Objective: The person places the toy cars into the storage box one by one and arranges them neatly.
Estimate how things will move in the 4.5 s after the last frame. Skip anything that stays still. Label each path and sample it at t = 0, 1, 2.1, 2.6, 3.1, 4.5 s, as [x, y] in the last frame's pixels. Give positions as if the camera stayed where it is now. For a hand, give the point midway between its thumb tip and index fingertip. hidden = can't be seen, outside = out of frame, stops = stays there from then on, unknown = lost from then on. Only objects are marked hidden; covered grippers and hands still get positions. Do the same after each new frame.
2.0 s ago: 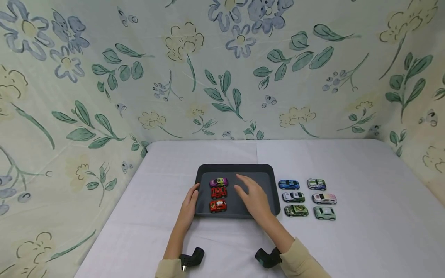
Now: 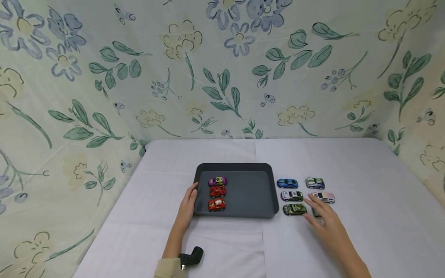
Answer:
mint green toy car: [322, 212] [321, 212] [313, 207] [299, 203] [278, 197] [241, 206]
right hand: [307, 207] [323, 207] [318, 205] [308, 203] [286, 197] [243, 205]

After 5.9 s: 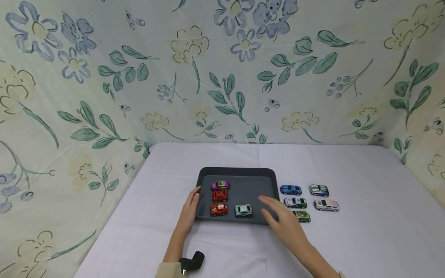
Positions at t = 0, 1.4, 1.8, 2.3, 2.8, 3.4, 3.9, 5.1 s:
white and pink toy car: [326, 205] [326, 205] [325, 205] [325, 204] [322, 201] [300, 202] [272, 206] [245, 194]
right hand: [264, 205] [322, 199] [327, 203] [331, 204] [329, 201] [305, 202] [278, 206] [249, 192]

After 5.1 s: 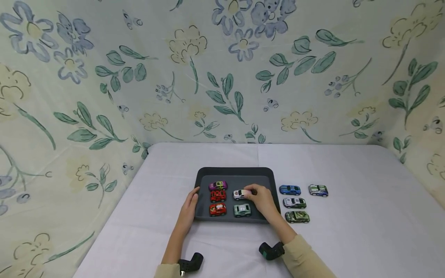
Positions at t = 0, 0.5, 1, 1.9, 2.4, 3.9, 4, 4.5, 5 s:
green and white striped toy car: [318, 190] [318, 190] [318, 190] [318, 190] [318, 190] [315, 190] [314, 190] [305, 191] [293, 189]
right hand: [248, 193] [249, 194] [257, 191] [310, 182] [327, 185] [323, 188] [321, 189] [312, 192] [299, 189]

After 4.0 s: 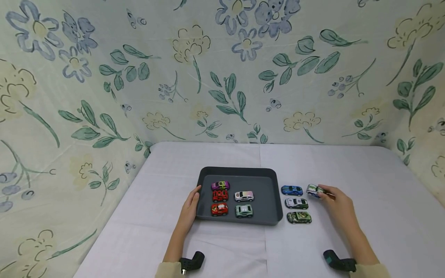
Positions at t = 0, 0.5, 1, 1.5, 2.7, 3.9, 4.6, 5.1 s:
green and white striped toy car: [316, 191] [308, 192] [296, 189] [277, 187] [248, 184] [243, 184] stops
right hand: [324, 190] [314, 193] [302, 189] [282, 187] [251, 181] [250, 181] [261, 191] [272, 201]

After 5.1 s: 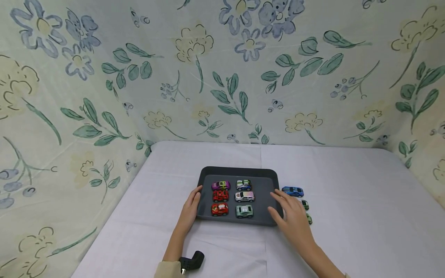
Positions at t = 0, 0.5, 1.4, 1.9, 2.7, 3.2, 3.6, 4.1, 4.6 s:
green camouflage toy car: [309, 219] [309, 219] [300, 218] [300, 219] [296, 215] [280, 208] [272, 207] [268, 212] [267, 212]
right hand: [273, 202] [289, 212] [303, 218] [306, 220] [304, 217] [285, 210] [275, 207] [272, 212] [272, 213]

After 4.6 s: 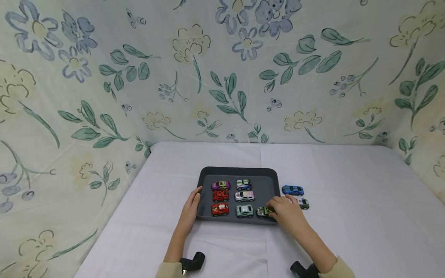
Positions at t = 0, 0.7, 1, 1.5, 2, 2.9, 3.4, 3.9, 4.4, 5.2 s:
white and black toy car: [302, 204] [302, 204] [302, 204] [302, 204] [297, 203] [297, 200] [285, 194] [268, 192] [265, 196] [265, 197]
right hand: [272, 213] [280, 207] [295, 201] [304, 200] [303, 204] [304, 200] [290, 195] [272, 192] stops

